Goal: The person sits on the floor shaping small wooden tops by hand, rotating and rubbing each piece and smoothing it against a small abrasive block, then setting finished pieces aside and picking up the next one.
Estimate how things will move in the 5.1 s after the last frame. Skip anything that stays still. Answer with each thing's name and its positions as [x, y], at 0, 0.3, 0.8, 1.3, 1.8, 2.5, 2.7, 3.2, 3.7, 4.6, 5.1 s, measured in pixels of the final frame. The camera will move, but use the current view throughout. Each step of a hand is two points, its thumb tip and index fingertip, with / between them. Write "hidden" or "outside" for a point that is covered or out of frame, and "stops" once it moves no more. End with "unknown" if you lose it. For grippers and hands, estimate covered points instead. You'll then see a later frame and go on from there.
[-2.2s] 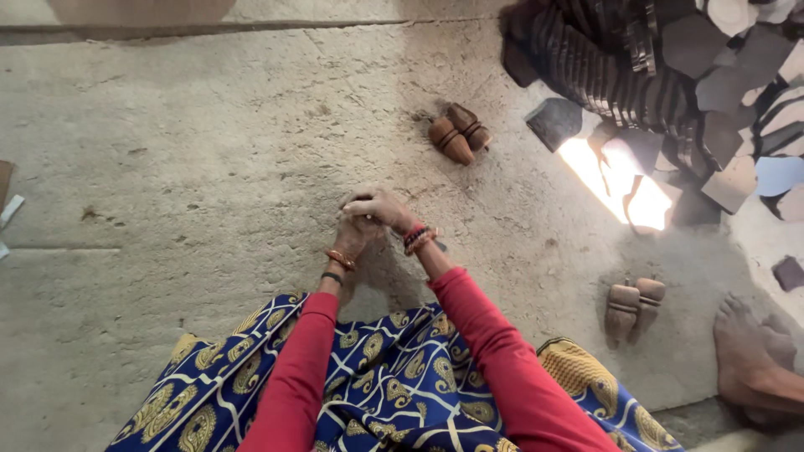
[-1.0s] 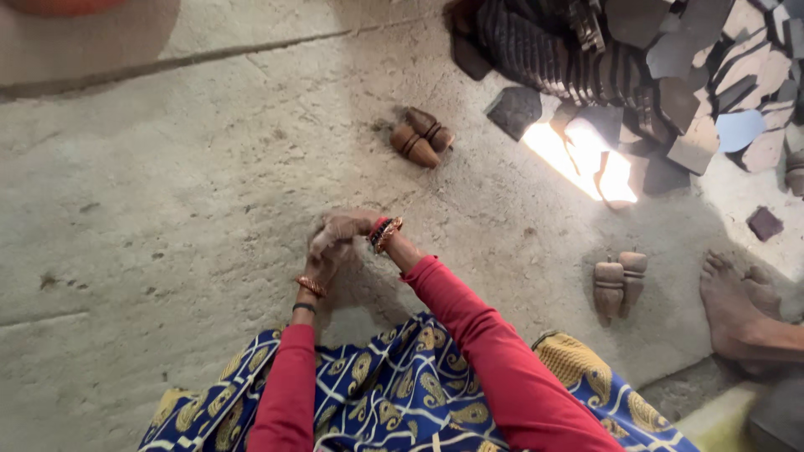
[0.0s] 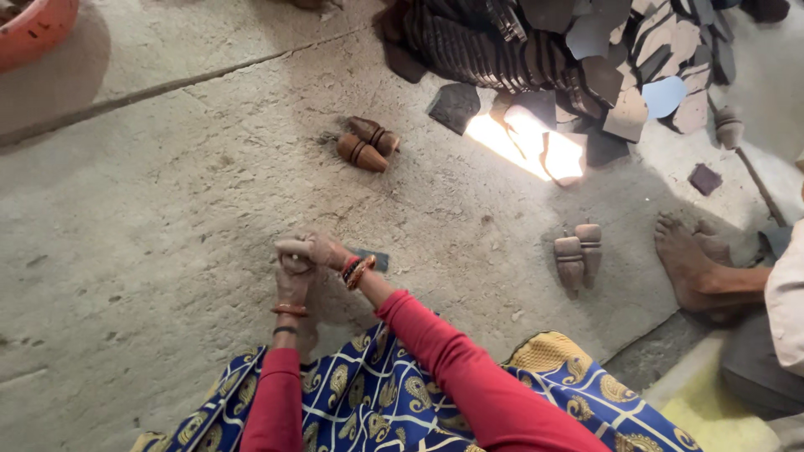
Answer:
wooden spinning top with dark rings: [295, 261] [291, 255] [296, 256] [296, 257] [291, 264] [306, 262] [303, 262] [305, 267] [307, 260] [250, 228] [229, 243]
grey rectangular abrasive strip: [373, 260] [373, 260] [373, 260] [373, 260] [373, 260] [373, 260] [373, 260] [373, 260] [373, 260] [335, 259] [340, 255]
left hand: [324, 250]/[303, 232] [320, 246]/[309, 236] [310, 242]/[299, 235] [321, 250]/[302, 237] [313, 254]/[305, 243] [319, 250]/[299, 249] [324, 256]/[304, 245] [330, 259]/[305, 244] [315, 249]/[299, 236] [283, 244]/[235, 199] [186, 241]/[196, 206]
right hand: [280, 247]/[281, 257] [275, 275]/[284, 272] [285, 234]/[281, 246] [296, 239]/[287, 247] [269, 272]/[272, 269] [313, 244]/[300, 250] [297, 250]/[287, 249] [280, 264]/[284, 265] [310, 242]/[307, 245] [327, 270]/[337, 246] [334, 258]/[345, 245]

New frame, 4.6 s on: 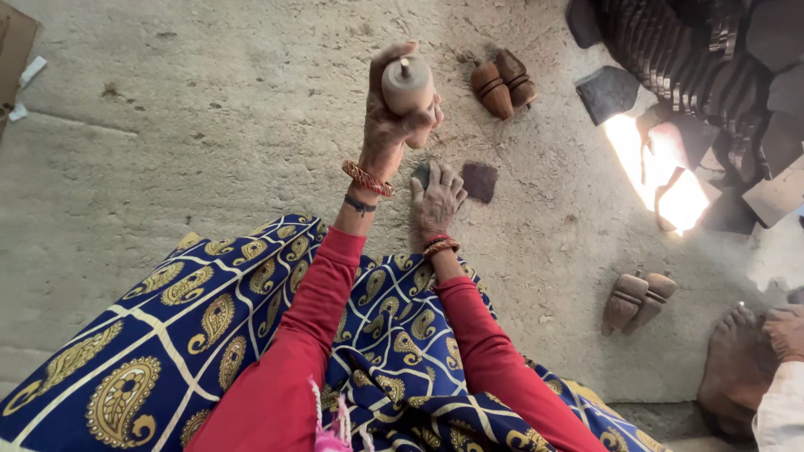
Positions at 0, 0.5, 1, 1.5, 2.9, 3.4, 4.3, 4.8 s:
wooden spinning top with dark rings: [408, 88] [381, 92] [387, 89] [388, 112] [400, 113] [427, 111] [393, 159] [397, 161]
grey rectangular abrasive strip: [423, 175] [427, 174] [446, 179] [467, 123] [457, 121] [480, 119] [413, 153] [419, 157]
left hand: [431, 119]/[409, 52] [352, 65]/[369, 40] [358, 72]/[351, 53] [355, 78]/[361, 87] [379, 80]/[368, 76] [421, 99]/[418, 95] [386, 145]/[384, 148] [392, 147]/[388, 150]
right hand: [411, 180]/[432, 164] [420, 175]/[436, 168] [444, 154]/[451, 154] [434, 109]/[450, 92] [445, 111]/[433, 114] [497, 104]/[471, 98] [408, 152]/[417, 147] [418, 158]/[428, 158]

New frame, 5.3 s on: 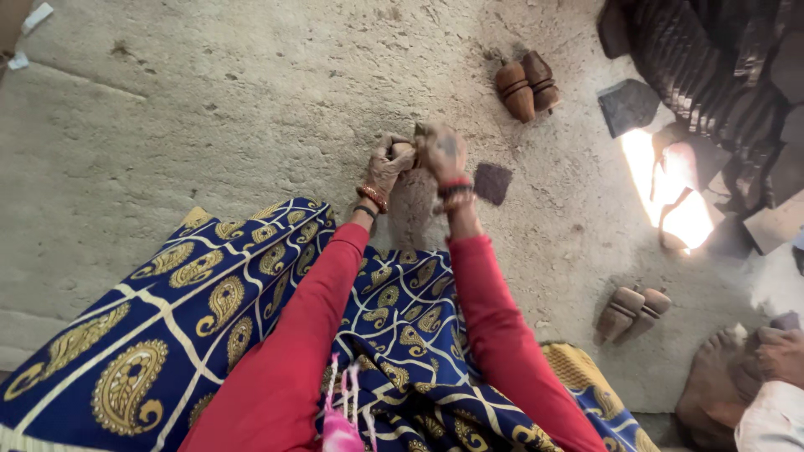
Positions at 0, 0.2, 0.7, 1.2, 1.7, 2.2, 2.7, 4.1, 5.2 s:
wooden spinning top with dark rings: [404, 154] [404, 155] [404, 159] [406, 175] [406, 175] [392, 160] [398, 156] [398, 171] [399, 183]
grey rectangular abrasive strip: [421, 137] [419, 137] [423, 145] [426, 175] [425, 164] [417, 159] [410, 138] [410, 161] [422, 176]
left hand: [415, 150]/[409, 144] [416, 157]/[409, 145] [416, 168]/[413, 150] [412, 151]/[408, 155] [412, 156]/[400, 161] [394, 136]/[390, 135] [395, 135]/[390, 137] [391, 143]/[386, 142] [409, 165]/[399, 160]
right hand: [418, 127]/[417, 132] [417, 130]/[418, 127] [422, 136]/[421, 133] [422, 172]/[429, 160] [420, 159]/[424, 155] [416, 155]/[418, 147] [407, 129]/[409, 129] [409, 145]/[412, 155] [421, 169]/[426, 160]

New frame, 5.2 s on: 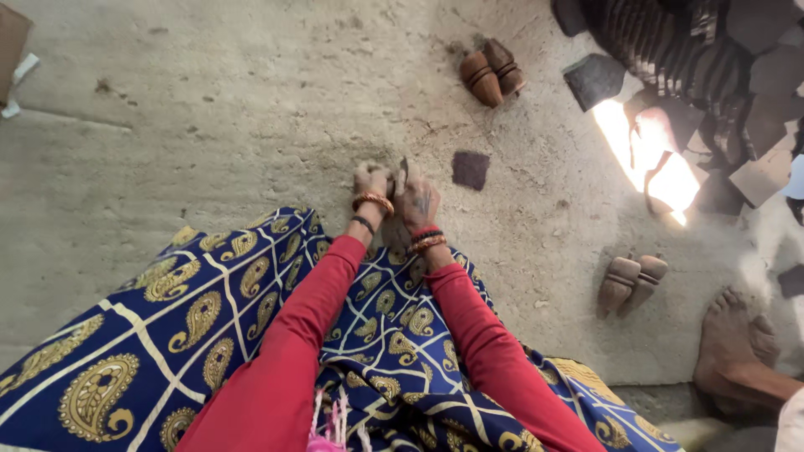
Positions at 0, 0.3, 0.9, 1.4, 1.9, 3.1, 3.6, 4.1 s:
wooden spinning top with dark rings: [384, 183] [377, 164] [379, 167] [381, 167] [396, 178] [388, 140] [380, 157] [367, 152]
grey rectangular abrasive strip: [403, 172] [399, 155] [391, 146] [397, 159] [439, 175] [440, 173] [410, 156] [380, 146]
left hand: [391, 164]/[382, 161] [377, 145]/[365, 139] [374, 151]/[365, 151] [372, 147]/[362, 146] [378, 153]/[376, 152] [395, 151]/[382, 116] [378, 145]/[373, 139] [377, 138]/[371, 142]
right hand: [401, 165]/[406, 156] [395, 151]/[403, 146] [385, 143]/[390, 142] [393, 154]/[397, 153] [431, 153]/[427, 155] [436, 150]/[427, 157] [406, 143]/[414, 132] [380, 146]/[379, 133]

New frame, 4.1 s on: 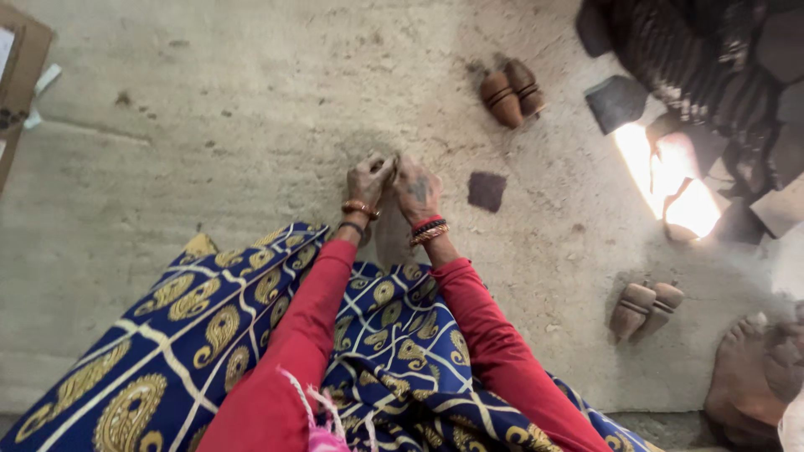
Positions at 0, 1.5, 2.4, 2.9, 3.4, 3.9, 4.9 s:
wooden spinning top with dark rings: [383, 169] [395, 183] [398, 187] [400, 167] [409, 169] [420, 169] [394, 186]
grey rectangular abrasive strip: [397, 166] [407, 173] [411, 174] [418, 158] [426, 159] [431, 156] [415, 187]
left hand: [394, 156]/[387, 159] [395, 159]/[389, 167] [394, 161]/[388, 170] [396, 150]/[394, 154] [407, 145]/[398, 148] [426, 156]/[416, 154] [390, 159]/[375, 160]
right hand: [397, 166]/[397, 153] [407, 169]/[409, 173] [413, 162]/[411, 162] [418, 162]/[419, 151] [425, 161]/[433, 151] [424, 146]/[427, 149] [414, 184]/[418, 170]

